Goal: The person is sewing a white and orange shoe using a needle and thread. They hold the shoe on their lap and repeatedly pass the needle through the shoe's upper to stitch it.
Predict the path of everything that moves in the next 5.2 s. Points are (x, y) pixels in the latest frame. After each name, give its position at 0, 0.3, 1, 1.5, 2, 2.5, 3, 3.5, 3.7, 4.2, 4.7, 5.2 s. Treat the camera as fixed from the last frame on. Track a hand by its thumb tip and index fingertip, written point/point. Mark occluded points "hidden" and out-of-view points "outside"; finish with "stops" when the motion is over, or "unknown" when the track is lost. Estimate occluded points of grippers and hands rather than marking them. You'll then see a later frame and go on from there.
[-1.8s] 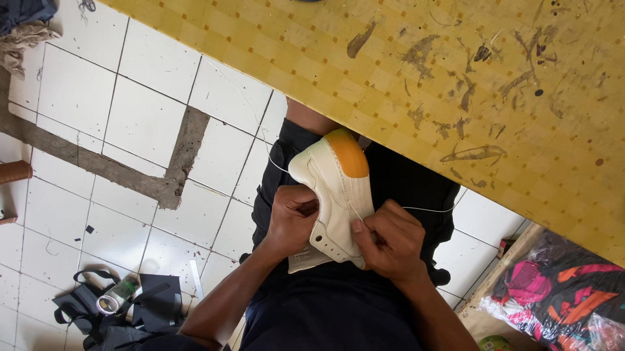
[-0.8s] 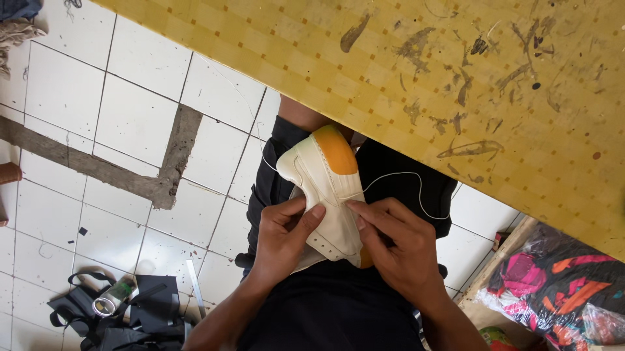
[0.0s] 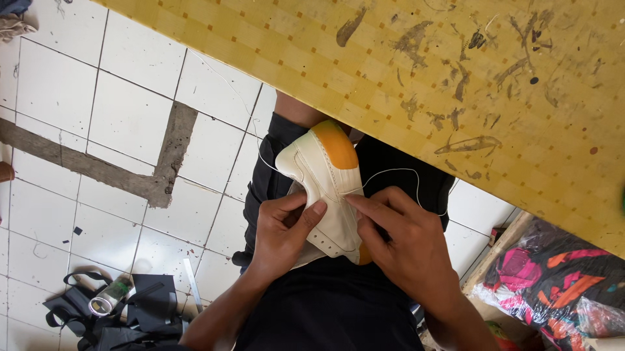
white and orange sneaker: (325, 190) (327, 191) (325, 193) (326, 192) (331, 193) (332, 192) (335, 193) (340, 193) (336, 194) (325, 197) stops
white sewing thread: (398, 170) (398, 170) (398, 170) (401, 170) (279, 186) (279, 169) (282, 172) (372, 207) (372, 200) (359, 188) (382, 210) (373, 199)
sewing needle tool: (344, 196) (342, 195) (340, 196) hidden hidden hidden hidden (380, 217) (383, 203) (350, 194) hidden hidden
left hand: (325, 209)/(311, 233) (330, 208)/(310, 231) (334, 211)/(315, 229) (329, 212)/(312, 226) (276, 203)/(283, 200) (329, 204)/(331, 211) (330, 200)/(333, 202) (346, 203)/(323, 220) (326, 205)/(303, 226) (302, 218)/(294, 234) (296, 217)/(276, 233) (302, 212)/(278, 234)
right hand: (364, 217)/(349, 198) (359, 219)/(350, 197) (363, 211)/(347, 203) (350, 203)/(360, 205) (378, 211)/(371, 213) (359, 204)/(370, 210) (365, 204)/(353, 198) (398, 231)/(393, 233) (395, 208)/(388, 209) (358, 204)/(355, 197) (428, 229)/(411, 234) (382, 238)/(400, 194)

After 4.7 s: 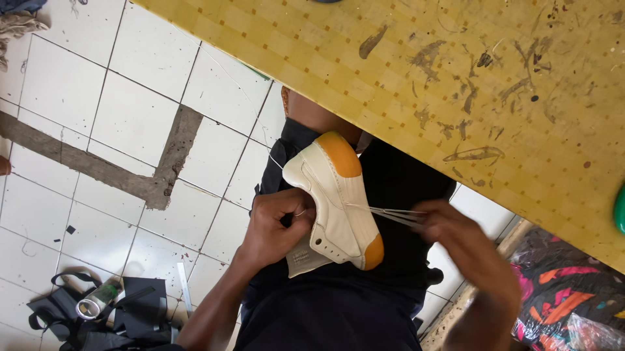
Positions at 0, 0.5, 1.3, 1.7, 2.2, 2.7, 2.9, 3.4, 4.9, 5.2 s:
white and orange sneaker: (335, 201) (336, 200) (327, 197) (330, 194) (325, 198) stops
white sewing thread: (389, 213) (381, 202) (400, 208) (407, 201) (410, 205) (408, 207) (410, 207) (382, 197) (374, 179) (373, 180)
sewing needle tool: hidden hidden hidden hidden hidden hidden hidden (422, 193) (346, 206) (344, 207)
left hand: (306, 216)/(287, 230) (312, 212)/(288, 233) (238, 189)/(254, 206) (234, 206)/(242, 235) (330, 224)/(331, 205) (325, 220)/(323, 209) (324, 219)/(323, 210) (329, 211)/(332, 199) stops
right hand: (431, 233)/(414, 238) (388, 239)/(406, 198) (340, 256)/(355, 247) (331, 240)/(353, 198) (347, 221)/(349, 225) (347, 219)/(348, 223) (351, 216)/(354, 220) (413, 182)/(415, 182) (361, 215)/(352, 207) (360, 217)/(350, 208)

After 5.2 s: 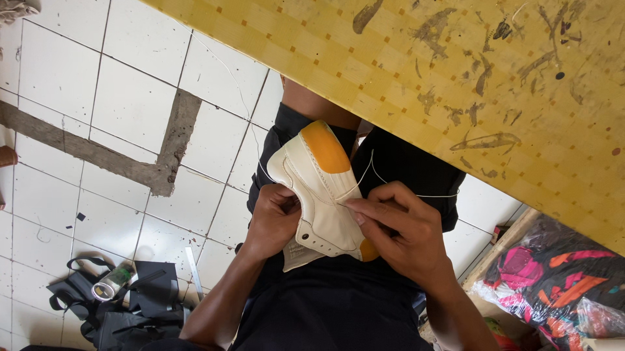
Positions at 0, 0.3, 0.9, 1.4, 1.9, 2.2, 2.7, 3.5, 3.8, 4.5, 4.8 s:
white and orange sneaker: (318, 192) (319, 193) (323, 191) (325, 193) (327, 190) (325, 190) (333, 191) stops
white sewing thread: (375, 172) (375, 172) (371, 168) (370, 164) (372, 168) (373, 172) (376, 179) (371, 177) (361, 200) (365, 195) (399, 211)
sewing needle tool: (342, 203) (342, 203) (340, 200) hidden hidden hidden hidden (369, 209) (368, 218) (355, 197) hidden
left hand: (325, 207)/(327, 192) (324, 207)/(326, 193) (325, 206)/(331, 199) (315, 216)/(319, 218) (327, 201)/(323, 216) (331, 212)/(322, 221) (325, 203)/(322, 197) (322, 200)/(316, 207) (321, 200)/(311, 212) (328, 203)/(314, 212) (318, 203)/(308, 219)
right hand: (359, 213)/(348, 204) (360, 213)/(349, 203) (357, 213)/(350, 204) (355, 212)/(367, 221) (360, 212)/(371, 218) (350, 215)/(364, 220) (392, 214)/(369, 211) (376, 217)/(376, 227) (375, 235)/(373, 186) (363, 195)/(359, 199) (460, 243)/(444, 247)

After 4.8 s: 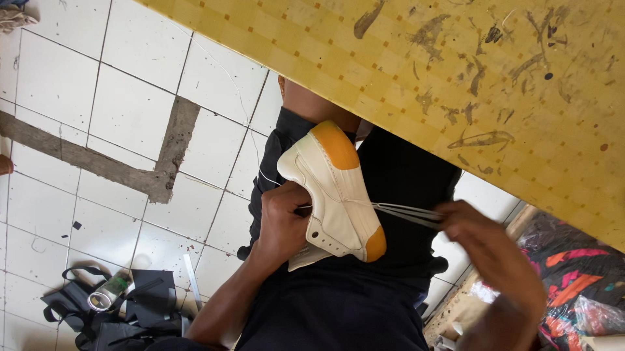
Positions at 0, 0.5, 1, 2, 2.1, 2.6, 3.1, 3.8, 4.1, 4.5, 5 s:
white sewing thread: (398, 211) (377, 201) (415, 205) (416, 204) (416, 205) (385, 204) (402, 200) (391, 180) (391, 180) (389, 181) (389, 174)
sewing needle tool: hidden hidden hidden hidden hidden (425, 205) (361, 204) (357, 201) (355, 201) (351, 203) hidden
left hand: (320, 205)/(311, 220) (297, 211)/(298, 221) (266, 171)/(251, 205) (328, 218)/(327, 207) (328, 218)/(327, 205) (330, 212)/(331, 196) (327, 207)/(336, 208) (324, 199)/(322, 210) (322, 198)/(322, 211) (319, 199)/(319, 215) (323, 189)/(326, 211)
right hand: (458, 241)/(443, 245) (377, 236)/(398, 191) (350, 225)/(383, 247) (341, 226)/(358, 223) (339, 225)/(357, 222) (411, 195)/(423, 196) (377, 222)/(365, 209) (364, 203)/(362, 204) (364, 205)/(361, 208) (360, 206)/(359, 209) (351, 199)/(383, 212)

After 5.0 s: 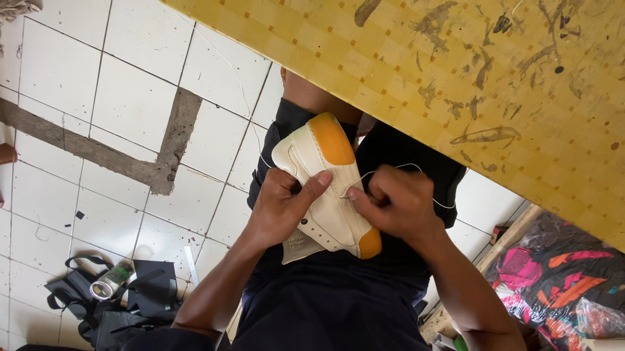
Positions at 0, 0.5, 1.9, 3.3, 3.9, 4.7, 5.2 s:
white and orange sneaker: (325, 186) (326, 187) (337, 189) (340, 190) (341, 185) (342, 184) (330, 187)
left hand: (322, 182)/(325, 205) (327, 180)/(337, 196) (345, 174)/(356, 160) (332, 207)/(335, 183) (337, 197)/(325, 198) (343, 203)/(323, 214) (334, 214)/(333, 210)
right hand: (350, 193)/(384, 207) (348, 196)/(391, 213) (362, 192)/(362, 191) (358, 201)/(352, 199) (397, 220)/(385, 215) (381, 224)/(386, 202) (355, 226)/(365, 196)

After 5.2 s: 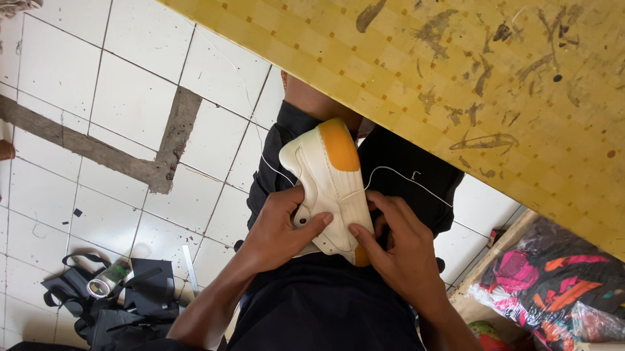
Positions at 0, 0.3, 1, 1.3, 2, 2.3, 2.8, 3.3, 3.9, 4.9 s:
white and orange sneaker: (328, 190) (324, 190) (323, 193) (322, 192) (330, 191) (332, 191) (319, 193) (328, 180) (337, 179) (340, 178)
left hand: (332, 217)/(331, 214) (328, 204)/(296, 229) (325, 221)/(330, 202) (326, 209)/(325, 206) (267, 201)/(283, 219) (223, 183)/(202, 170) (305, 246)/(325, 249) (319, 220)/(339, 210) (316, 217)/(338, 195) (318, 213)/(342, 195)
right hand: (353, 230)/(363, 200) (350, 229)/(359, 198) (348, 227)/(358, 199) (347, 228)/(359, 200) (346, 223)/(363, 199) (363, 220)/(367, 200) (358, 223)/(356, 204) (357, 210)/(367, 190) (405, 212)/(405, 182) (371, 208)/(360, 192)

